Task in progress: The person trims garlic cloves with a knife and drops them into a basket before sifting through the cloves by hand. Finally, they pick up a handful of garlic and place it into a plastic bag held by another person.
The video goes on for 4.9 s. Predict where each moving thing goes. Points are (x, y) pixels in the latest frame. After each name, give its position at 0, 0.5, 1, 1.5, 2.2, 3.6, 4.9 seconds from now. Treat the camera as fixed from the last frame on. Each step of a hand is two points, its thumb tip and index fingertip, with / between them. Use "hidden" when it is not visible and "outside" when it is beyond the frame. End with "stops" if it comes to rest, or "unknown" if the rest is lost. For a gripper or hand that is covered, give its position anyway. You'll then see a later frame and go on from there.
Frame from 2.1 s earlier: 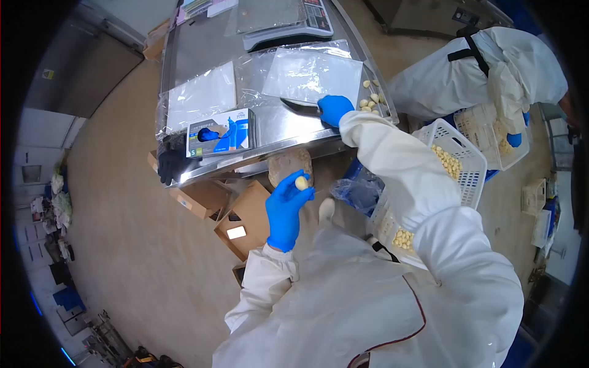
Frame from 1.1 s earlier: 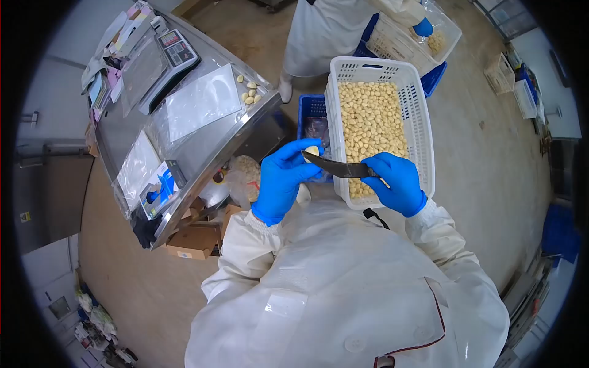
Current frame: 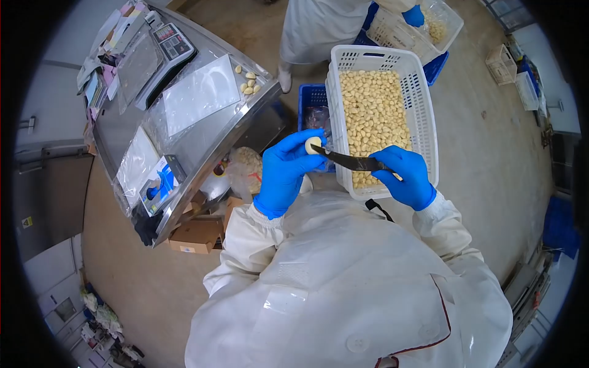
knife with dark curved blade and wooden handle: (362, 164) (371, 138) (386, 155) (396, 158) (355, 143) (348, 120) (344, 138)
peeled garlic clove: (313, 145) (325, 149) (322, 139) hidden hidden hidden hidden
peeled garlic clove: hidden hidden hidden hidden (254, 99) (300, 123) (308, 131)
left hand: (320, 160)/(317, 130) (329, 162)/(328, 130) (324, 147)/(324, 131) (264, 85)/(263, 81) (246, 100)/(252, 88) (298, 125)/(303, 108) (304, 132)/(310, 119)
right hand: (373, 174)/(374, 159) (375, 153)/(379, 142) (392, 163)/(397, 155) (402, 169)/(408, 163) (362, 155)/(367, 143) (351, 136)/(356, 123) (351, 147)/(355, 135)

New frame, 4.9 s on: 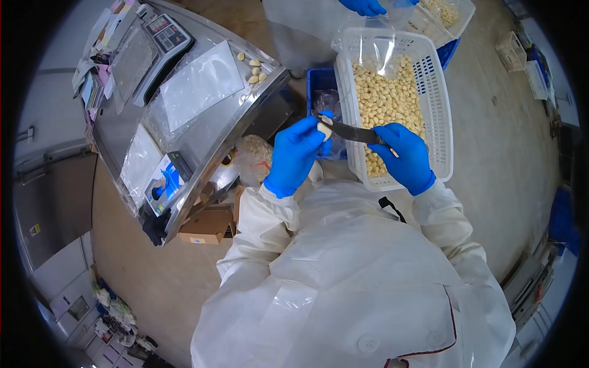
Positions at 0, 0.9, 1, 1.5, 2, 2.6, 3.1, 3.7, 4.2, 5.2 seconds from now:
knife with dark curved blade and wooden handle: (364, 136) (363, 144) (364, 143) (379, 131) (381, 135) (416, 136) (383, 145) (359, 142) (357, 142) (361, 124)
peeled garlic clove: (324, 130) (327, 130) (327, 131) (318, 127) (303, 127) hidden hidden hidden hidden hidden
peeled garlic clove: hidden hidden hidden hidden hidden hidden (253, 77) (281, 104) (309, 112) (323, 127)
left hand: (320, 132)/(326, 116) (323, 134)/(327, 116) (325, 135)/(331, 118) (314, 131)/(322, 112) (286, 116)/(316, 107) (376, 109)/(376, 107) (256, 80)/(252, 77) (271, 109)/(281, 91) (302, 115)/(310, 97) (317, 131)/(323, 115)
right hand: (371, 147)/(375, 133) (376, 155)/(380, 142) (375, 153)/(379, 139) (386, 146)/(390, 132) (390, 149)/(394, 136) (418, 148)/(423, 137) (390, 157)/(394, 144) (367, 150)/(368, 135) (367, 150)/(369, 135) (370, 139)/(374, 124)

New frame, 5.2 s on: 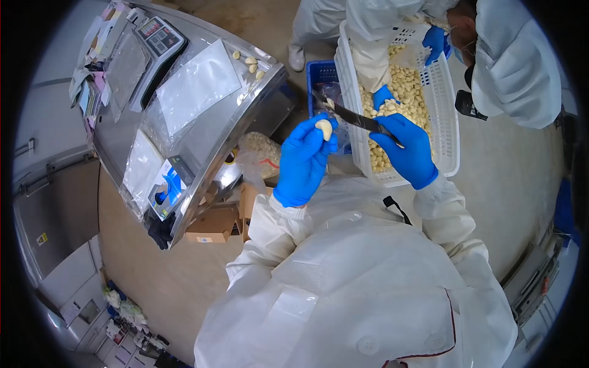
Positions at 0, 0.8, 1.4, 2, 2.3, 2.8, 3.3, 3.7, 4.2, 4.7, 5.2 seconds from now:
knife with dark curved blade and wooden handle: (364, 122) (366, 124) (340, 133) (214, 117) (215, 112) stops
peeled garlic clove: (324, 129) (326, 134) (325, 140) (291, 190) hidden hidden hidden hidden hidden hidden hidden
handful of peeled garlic cloves: hidden hidden hidden hidden hidden hidden (410, 119) (419, 116) (411, 77) hidden hidden
left hand: (317, 134)/(323, 116) (325, 141)/(326, 120) (326, 142)/(327, 138) (288, 191)/(290, 185) (346, 163)/(350, 159) (380, 113)/(379, 107) (410, 120)/(407, 111) (407, 104)/(411, 101) (395, 71)/(402, 70) (397, 65)/(394, 63) (390, 104)/(389, 101)
right hand: (374, 140)/(377, 124) (373, 137)/(378, 126) (341, 139)/(335, 126) (212, 133)/(204, 119) (387, 142)/(385, 137) (417, 106)/(417, 98) (415, 116)/(414, 110) (429, 103)/(421, 99) (429, 60)/(420, 59) (455, 70)/(444, 65) (416, 100)/(416, 94)

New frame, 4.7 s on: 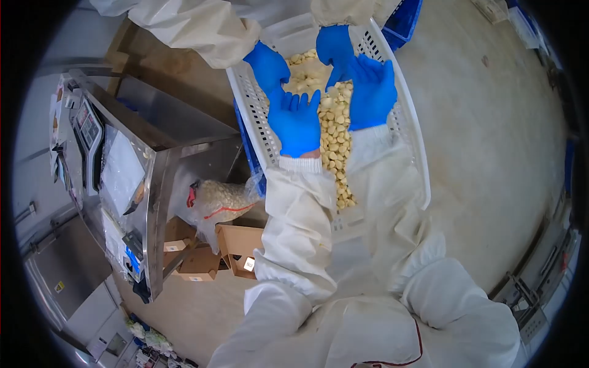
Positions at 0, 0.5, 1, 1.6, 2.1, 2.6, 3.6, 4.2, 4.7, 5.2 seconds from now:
handful of peeled garlic cloves: hidden hidden (338, 111) (316, 92) hidden hidden hidden hidden hidden hidden
left hand: (285, 94)/(289, 88) (320, 133)/(321, 127) (337, 109)/(333, 101) (286, 91)/(305, 82) (329, 145)/(340, 141) (274, 158)/(258, 150) (272, 158)/(262, 157) (272, 158)/(264, 159) (272, 159)/(260, 158) (267, 191)/(264, 180)
right hand: (390, 63)/(366, 63) (362, 114)/(361, 105) (345, 108)/(344, 100) (329, 71)/(318, 67) (355, 131)/(340, 129) (360, 141)/(359, 132) (348, 130)/(350, 129) (354, 104)/(359, 91) (344, 116)/(343, 112) (275, 198)/(261, 182)

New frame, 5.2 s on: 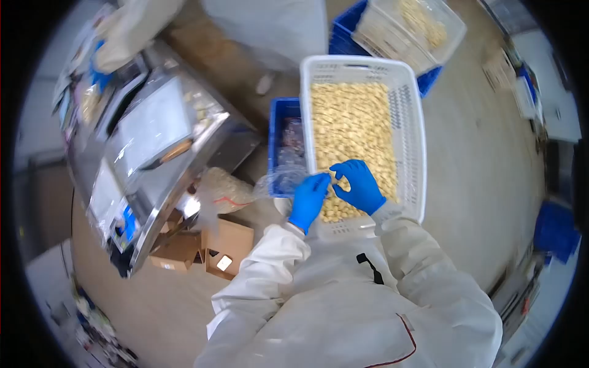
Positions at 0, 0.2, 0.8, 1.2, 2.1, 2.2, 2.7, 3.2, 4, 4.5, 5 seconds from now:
knife with dark curved blade and wooden handle: (164, 157) (164, 157) (153, 162) (263, 208) (292, 247) (298, 229) (295, 252) (302, 234) (345, 228) (194, 177) (170, 157)
peeled garlic clove: (331, 177) (249, 197) (167, 226) (194, 212) (252, 232) (261, 241) (243, 231) (251, 233) (284, 186) (261, 222) (243, 228)
left hand: (325, 181)/(321, 173) (249, 200)/(250, 189) (167, 232)/(167, 222) (190, 223)/(190, 196) (246, 247)/(250, 213) (255, 255)/(262, 221) (234, 245)/(243, 209) (241, 244)/(255, 214) (280, 186)/(288, 177) (255, 224)/(261, 216) (236, 230)/(243, 222)
right hand: (335, 186)/(331, 171) (255, 206)/(239, 188) (161, 161)/(161, 154) (270, 226)/(276, 216) (303, 261)/(315, 250) (305, 247)/(317, 241) (307, 268)/(315, 257) (311, 251)/(320, 246) (349, 242)/(360, 242) (201, 185)/(198, 178) (179, 158)/(177, 153)

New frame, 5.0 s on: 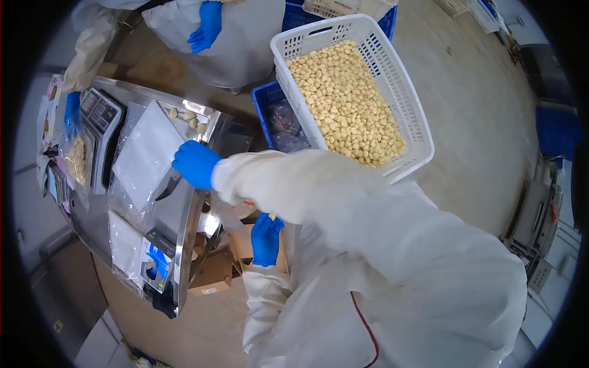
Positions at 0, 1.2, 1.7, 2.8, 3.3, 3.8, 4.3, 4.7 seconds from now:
left hand: (267, 221)/(270, 211) (352, 104)/(336, 103) (368, 164)/(341, 149) (342, 138)/(322, 122) (359, 126)/(353, 120) (354, 108)/(353, 106) (302, 101)/(291, 101) (304, 101)/(295, 107)
right hand: (186, 173)/(182, 169) (475, 76)/(469, 58) (376, 158)/(387, 137) (388, 136)/(391, 126) (375, 126)/(375, 126) (429, 113)/(426, 109) (369, 85)/(365, 76) (309, 88)/(305, 77)

